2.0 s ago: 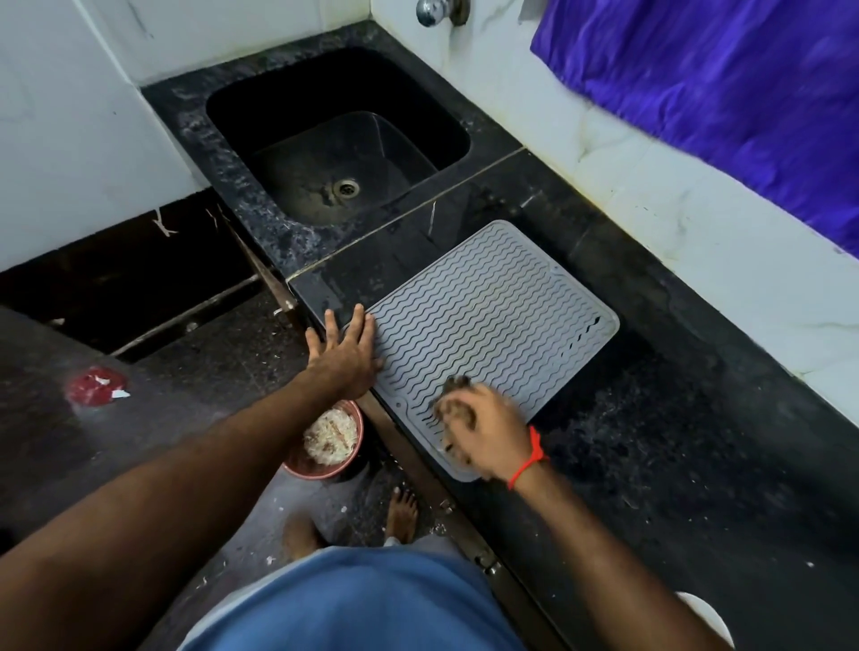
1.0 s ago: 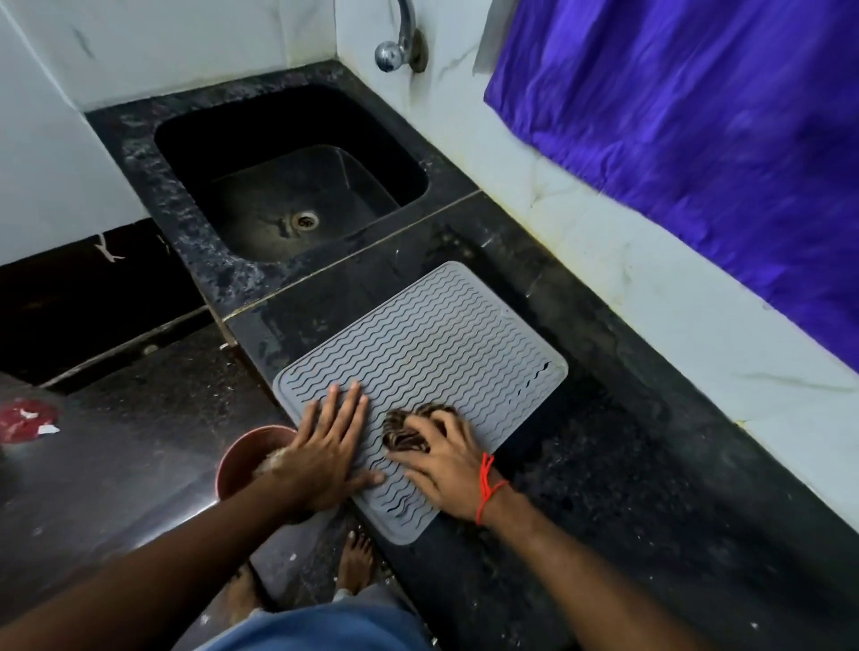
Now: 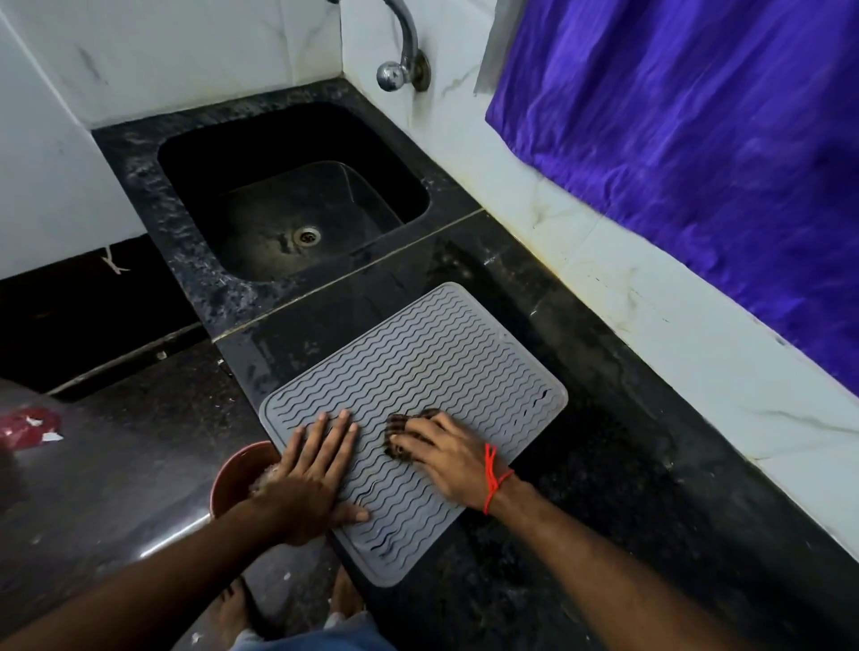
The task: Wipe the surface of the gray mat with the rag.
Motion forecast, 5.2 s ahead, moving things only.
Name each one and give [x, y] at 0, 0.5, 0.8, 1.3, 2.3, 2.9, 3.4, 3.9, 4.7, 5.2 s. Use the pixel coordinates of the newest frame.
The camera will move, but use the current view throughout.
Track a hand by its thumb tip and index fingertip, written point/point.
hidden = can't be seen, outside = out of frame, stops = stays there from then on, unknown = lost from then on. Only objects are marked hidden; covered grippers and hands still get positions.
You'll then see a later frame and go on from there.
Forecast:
brown patterned rag: [407, 434] [451, 346] [364, 401] [518, 333] [479, 421] [518, 381] [593, 380] [596, 407] [538, 405] [458, 447]
left hand: [374, 511]/[347, 421] [366, 497]/[306, 403] [364, 498]/[295, 403] [363, 499]/[296, 403] [364, 503]/[298, 405] [366, 503]/[301, 405] [368, 557]/[391, 505] [362, 580]/[379, 564] [369, 579]/[372, 552] [367, 436]/[391, 432]
right hand: [418, 460]/[400, 435] [460, 365]/[448, 340] [386, 423]/[359, 406] [524, 350]/[516, 325] [496, 443]/[480, 419] [528, 407]/[514, 383] [594, 370]/[607, 352] [599, 397]/[615, 379] [537, 421]/[531, 398] [465, 483]/[459, 448]

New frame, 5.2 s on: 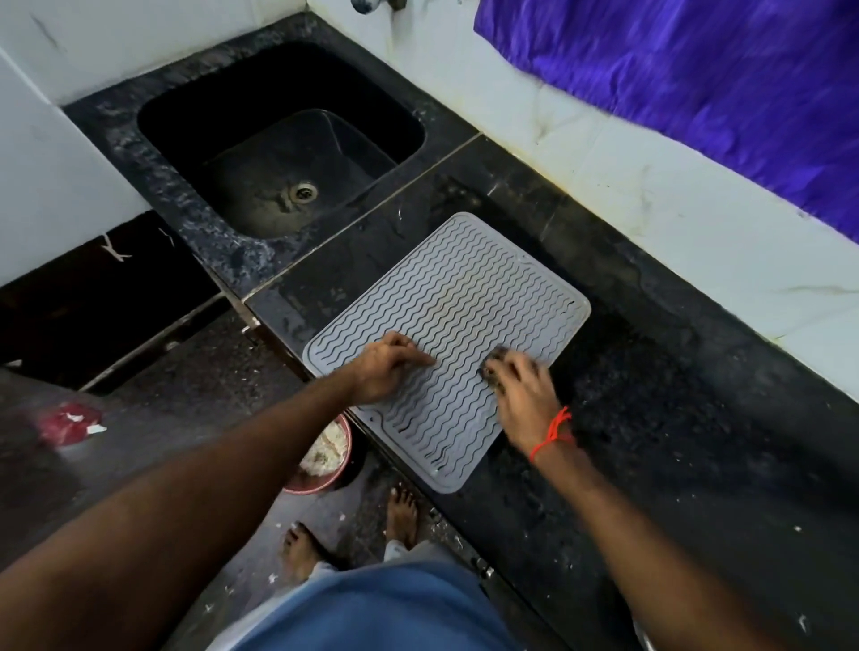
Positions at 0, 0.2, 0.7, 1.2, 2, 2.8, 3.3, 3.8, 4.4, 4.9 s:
brown patterned rag: [495, 365] [426, 452] [429, 428] [463, 389] [416, 373] [423, 480] [414, 449] [382, 460] [421, 392] [409, 391]
left hand: [409, 367]/[430, 361] [408, 367]/[427, 363] [405, 370]/[428, 367] [400, 364]/[424, 363] [339, 367]/[357, 342] [401, 469]/[375, 367] [341, 431]/[358, 352] [332, 424]/[356, 351] [351, 426]/[358, 350] [351, 428]/[356, 350]
right hand: [507, 396]/[496, 366] [427, 496]/[414, 462] [440, 462]/[423, 432] [469, 413]/[463, 378] [425, 408]/[415, 370] [421, 468]/[401, 451] [425, 477]/[417, 462] [387, 464]/[387, 450] [421, 400]/[416, 384] [402, 408]/[393, 369]

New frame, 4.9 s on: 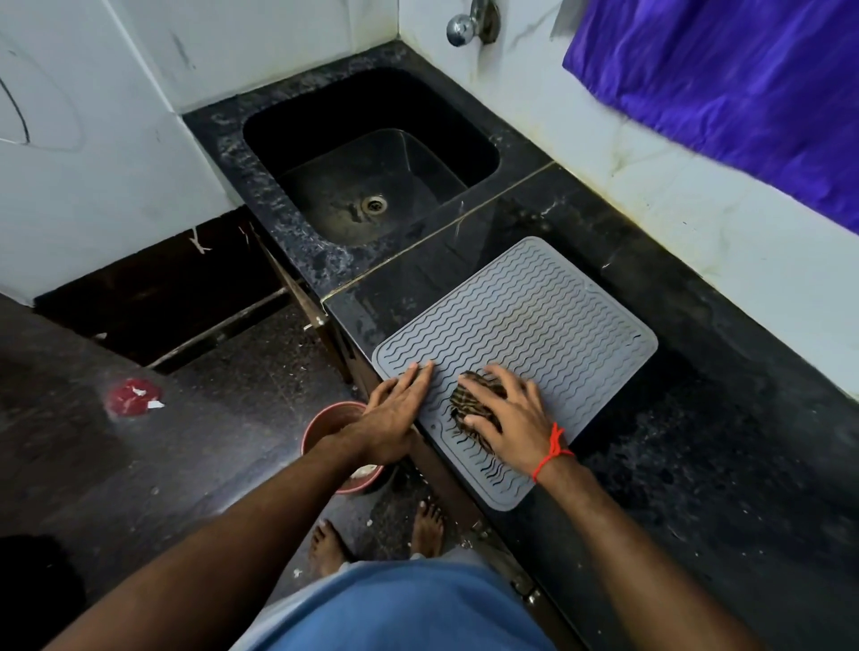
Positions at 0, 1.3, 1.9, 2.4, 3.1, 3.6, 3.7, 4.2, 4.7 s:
brown patterned rag: [475, 403] [439, 450] [428, 428] [583, 300] [434, 388] [571, 289] [551, 289] [467, 350] [500, 265]
left hand: [415, 432]/[428, 358] [416, 420]/[428, 361] [403, 397]/[416, 359] [398, 375]/[402, 351] [397, 374]/[403, 352] [396, 385]/[401, 349] [397, 385]/[398, 345] [377, 376]/[385, 343] [374, 387]/[376, 350]
right hand: [468, 418]/[462, 380] [442, 456]/[427, 439] [432, 436]/[426, 429] [579, 281]/[584, 269] [436, 404]/[422, 376] [567, 287]/[576, 266] [545, 298]/[552, 281] [460, 345]/[453, 319] [500, 273]/[500, 254]

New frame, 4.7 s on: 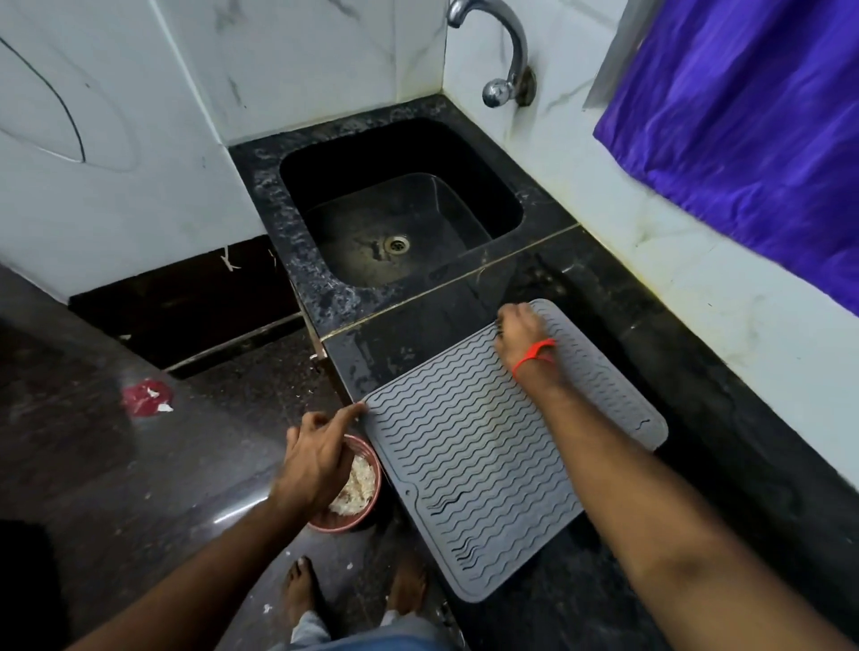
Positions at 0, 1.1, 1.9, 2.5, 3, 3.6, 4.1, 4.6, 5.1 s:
brown patterned rag: [503, 326] [514, 392] [512, 377] [590, 378] [408, 556] [620, 401] [459, 543] [603, 447] [504, 519]
left hand: [352, 440]/[361, 401] [369, 433]/[363, 416] [361, 440]/[363, 409] [359, 444]/[361, 412] [360, 450]/[360, 415] [352, 450]/[360, 413] [360, 453]/[362, 414] [363, 457]/[360, 412] [354, 453]/[358, 410]
right hand: [502, 334]/[505, 315] [514, 402]/[512, 382] [511, 393]/[509, 369] [587, 399]/[581, 366] [409, 554]/[387, 519] [619, 422]/[621, 388] [454, 560]/[444, 517] [599, 471]/[593, 435] [503, 515]/[492, 479]

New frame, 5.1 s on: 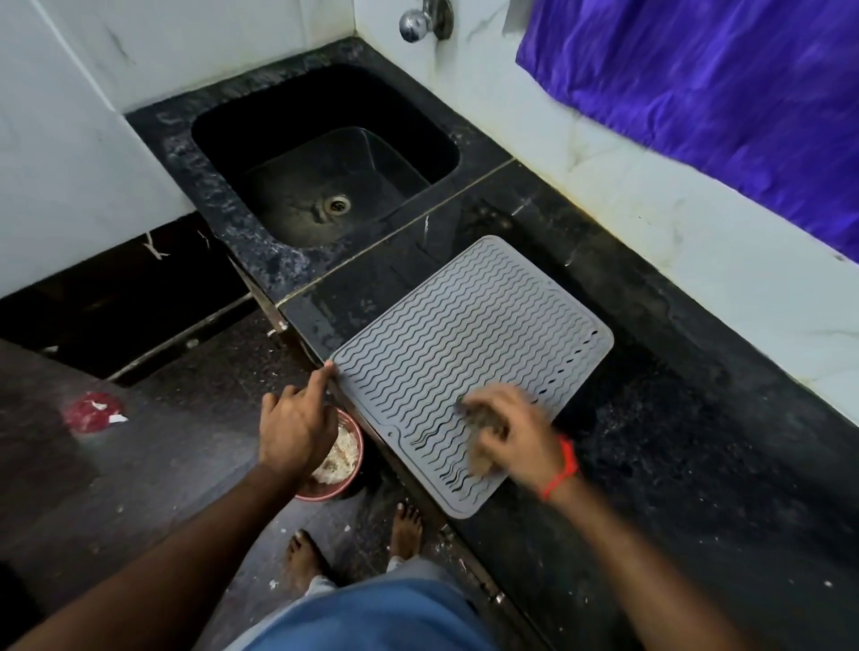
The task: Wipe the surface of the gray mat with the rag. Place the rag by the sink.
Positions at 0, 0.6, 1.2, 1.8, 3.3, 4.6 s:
brown patterned rag: [483, 434] [531, 463] [579, 491] [586, 533] hidden [491, 170]
left hand: [332, 407]/[328, 365] [330, 411]/[329, 368] [341, 395]/[344, 371] [343, 390]/[352, 373] unknown
right hand: [483, 431]/[468, 401] [435, 452]/[418, 425] [617, 472]/[619, 466] [614, 531]/[634, 539] unknown

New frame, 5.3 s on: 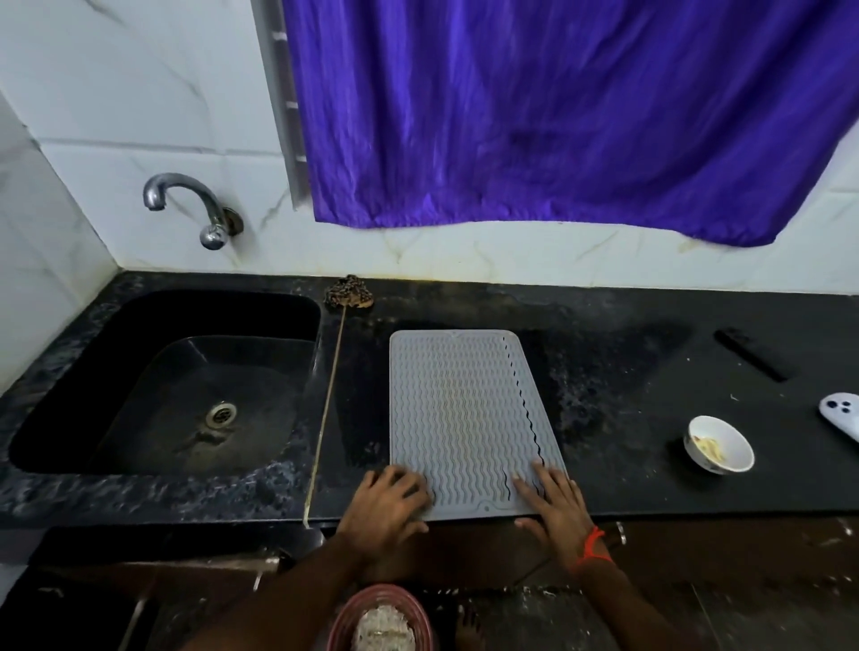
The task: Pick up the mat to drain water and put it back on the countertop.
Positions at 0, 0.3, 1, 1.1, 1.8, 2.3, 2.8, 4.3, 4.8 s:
gray ribbed drying mat: [464, 411] [464, 411] [478, 296] [476, 281] [445, 219] [443, 224] [454, 228] [397, 241] [390, 330]
left hand: [427, 535]/[423, 506] [434, 487]/[429, 483] [454, 214]/[448, 217] [452, 192]/[447, 194] [422, 83]/[418, 86] [417, 109]/[414, 113] [424, 119]/[421, 123] [318, 139]/[317, 146] [311, 297]/[312, 300]
right hand: [516, 513]/[513, 471] [504, 509]/[505, 481] [539, 256]/[551, 265] [538, 230]/[547, 240] [511, 119]/[516, 128] [502, 130]/[504, 141] [508, 124]/[508, 132] [412, 153]/[414, 158] [420, 310]/[422, 307]

